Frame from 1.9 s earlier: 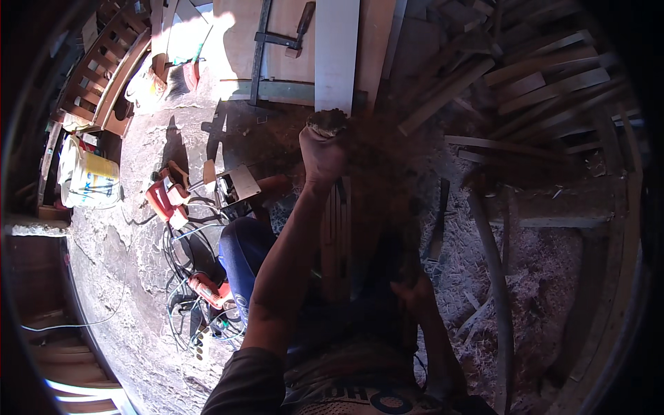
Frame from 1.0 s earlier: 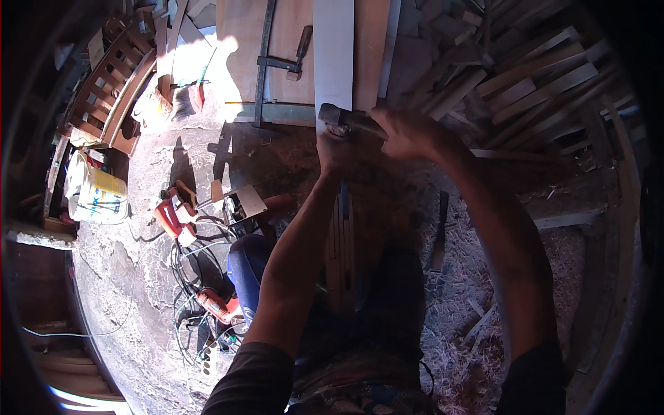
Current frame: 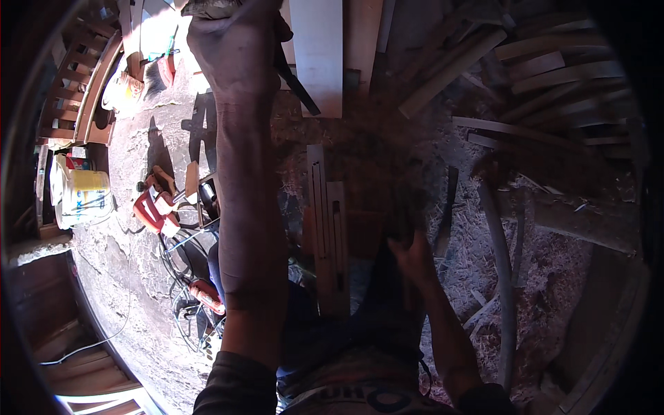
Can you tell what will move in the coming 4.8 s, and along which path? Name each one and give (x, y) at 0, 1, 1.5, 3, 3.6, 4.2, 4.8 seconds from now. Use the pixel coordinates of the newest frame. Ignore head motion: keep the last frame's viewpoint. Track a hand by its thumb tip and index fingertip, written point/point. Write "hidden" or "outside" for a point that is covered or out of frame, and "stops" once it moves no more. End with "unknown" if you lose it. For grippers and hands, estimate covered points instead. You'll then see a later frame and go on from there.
chisel with a battered handle: (272, 52) (199, 183) (187, 193) (259, 246) (310, 247) (342, 230) (329, 237)
wooden-handled hammer: (405, 226) hidden hidden (407, 220) (404, 283) (415, 298) (399, 292)
left hand: outside (229, 168)/(223, 168) (212, 175)/(207, 180) (304, 240)/(294, 235) (356, 249)/(349, 245) (372, 233)/(370, 223) (360, 238)/(360, 228)
right hand: (388, 239)/(405, 218) (342, 218)/(345, 205) (376, 229)/(381, 216) (395, 243)/(401, 218) (385, 308)/(391, 288) (395, 317)/(404, 292) (378, 331)/(395, 290)

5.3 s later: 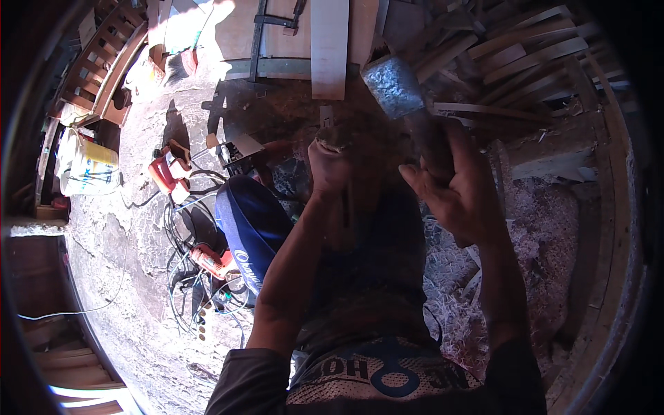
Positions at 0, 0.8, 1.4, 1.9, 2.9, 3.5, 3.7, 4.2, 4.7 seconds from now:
chisel with a battered handle: (331, 143) (334, 132) (334, 138) (345, 163) (336, 123) (326, 120) (323, 120) (340, 144) (339, 147)
wooden-handled hammer: (425, 135) (380, 133) (384, 125) (385, 162) (423, 184) (419, 200) (422, 199) (404, 167) (378, 150)
left hand: (362, 137)/(364, 137) (356, 131)/(359, 125) (359, 142)/(359, 139) (366, 145)/(365, 144) (354, 128)/(354, 128) (348, 116)/(350, 117) (342, 117)/(344, 117) (362, 142)/(359, 136) (362, 138)/(361, 133)
right hand: (408, 169)/(419, 129) (394, 158)/(392, 112) (402, 159)/(399, 111) (400, 185)/(399, 145) (411, 211)/(420, 175) (402, 220)/(412, 191) (405, 221)/(414, 191) (398, 198)/(408, 149) (395, 176)/(394, 130)

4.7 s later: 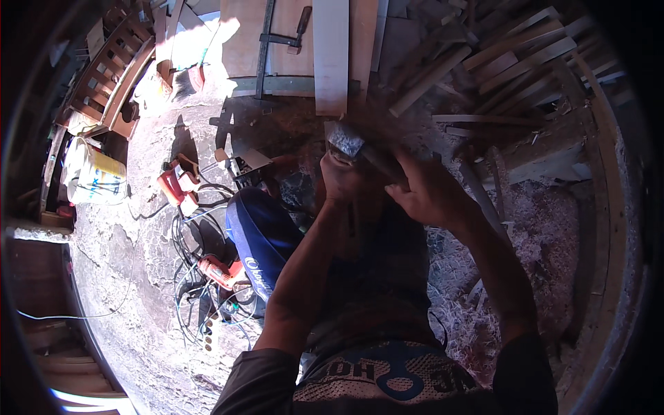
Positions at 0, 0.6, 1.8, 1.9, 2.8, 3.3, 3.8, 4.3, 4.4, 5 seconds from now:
chisel with a battered handle: (341, 160) (339, 163) (340, 134) (337, 133) (334, 134) (343, 144) (336, 159) (341, 172) (337, 148) (330, 155)
wooden-handled hammer: (377, 159) (374, 163) (408, 214) (413, 218) (421, 221) (417, 209) (394, 184) (378, 176) (394, 136) (394, 109)
left hand: (362, 151)/(361, 147) (362, 155)/(362, 150) (350, 135)/(342, 140) (350, 134)/(343, 139) (354, 129)/(354, 131) (359, 139)/(359, 142) (365, 157)/(357, 149) (366, 153)/(363, 144) (356, 146)/(353, 144) (356, 155)/(354, 151)
right hand: (393, 181)/(390, 140) (396, 185)/(393, 150) (402, 241)/(408, 211) (403, 245)/(411, 219) (406, 241)/(413, 223) (404, 233)/(412, 209) (394, 212)/(399, 173) (394, 198)/(389, 159) (402, 168)/(403, 118) (404, 145)/(409, 97)

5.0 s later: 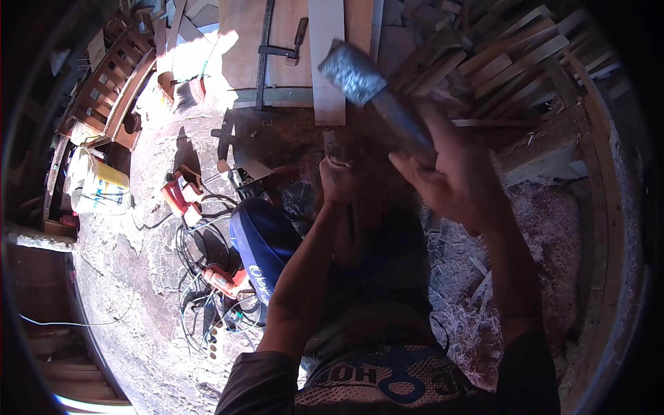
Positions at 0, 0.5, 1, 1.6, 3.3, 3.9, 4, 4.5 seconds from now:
chisel with a battered handle: (338, 161) (341, 165) (340, 136) (346, 132) (343, 147) (342, 141) (355, 173) (354, 169)
wooden-handled hammer: (399, 116) (386, 166) (413, 212) (421, 220) (374, 99) (361, 122) (382, 162) (391, 170)
left hand: (364, 161)/(362, 157) (366, 162)/(363, 156) (360, 137)/(352, 142) (363, 128)/(364, 130) (364, 147)/(365, 151) (369, 143)/(367, 140) (373, 148)/(372, 146) (369, 152)/(364, 153)
right hand: (409, 151)/(414, 104) (405, 190)/(400, 157) (408, 236)/(415, 205) (411, 249)/(420, 226) (398, 128)/(396, 96) (385, 117)/(384, 101) (395, 168)/(393, 151) (404, 197)/(404, 162)

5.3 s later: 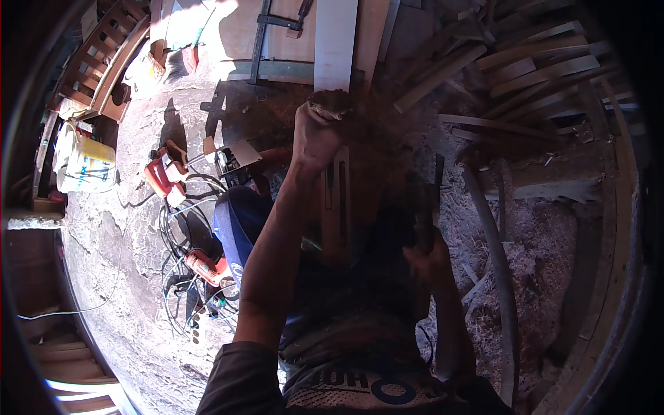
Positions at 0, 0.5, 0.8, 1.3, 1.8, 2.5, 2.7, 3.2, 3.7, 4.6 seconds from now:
chisel with a battered handle: (329, 108) (333, 122) (333, 122) (339, 125) (338, 143) (338, 143) (337, 137) (343, 161) (345, 148) (341, 107)
wooden-handled hammer: (424, 226) (417, 227) (420, 226) (432, 155) (394, 108) (365, 145) (379, 140) (380, 160) (389, 161) (420, 246)
left hand: (364, 118)/(360, 118) (362, 118)/(358, 121) (362, 122)/(359, 124) (361, 128)/(359, 127) (360, 144)/(361, 134) (360, 132)/(358, 133) (363, 130)/(362, 130) (369, 145)/(369, 145) (363, 138)/(358, 130) (360, 115)/(358, 110)
right hand: (407, 252)/(417, 228) (399, 254)/(407, 232) (398, 252)/(408, 227) (407, 189)/(425, 139) (392, 158)/(397, 107) (401, 145)/(405, 117) (398, 170)/(398, 121) (397, 179)/(395, 137) (400, 192)/(404, 156) (407, 268)/(417, 244)

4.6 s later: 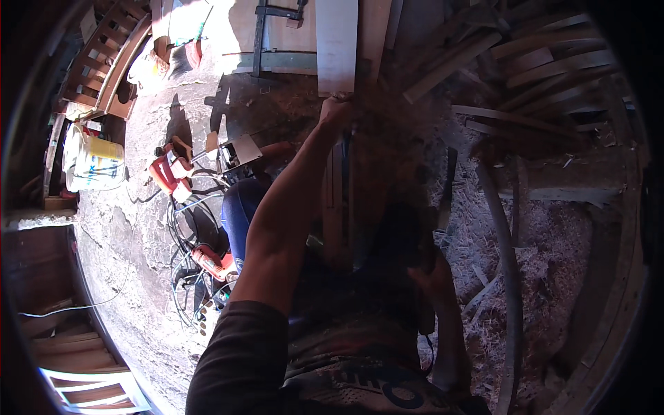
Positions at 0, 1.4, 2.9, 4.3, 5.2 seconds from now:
chisel with a battered handle: (342, 101) (324, 110) (337, 109) (339, 150) (314, 63)
wooden-handled hammer: (426, 249) (408, 242) (573, 27) (370, 151) (438, 246)
left hand: (363, 109)/(360, 103) (356, 103)/(353, 108) (359, 105)/(355, 106) (369, 139)/(363, 133) (363, 76)/(355, 83)
right hand: (411, 272)/(423, 246) (403, 257)/(413, 234) unknown

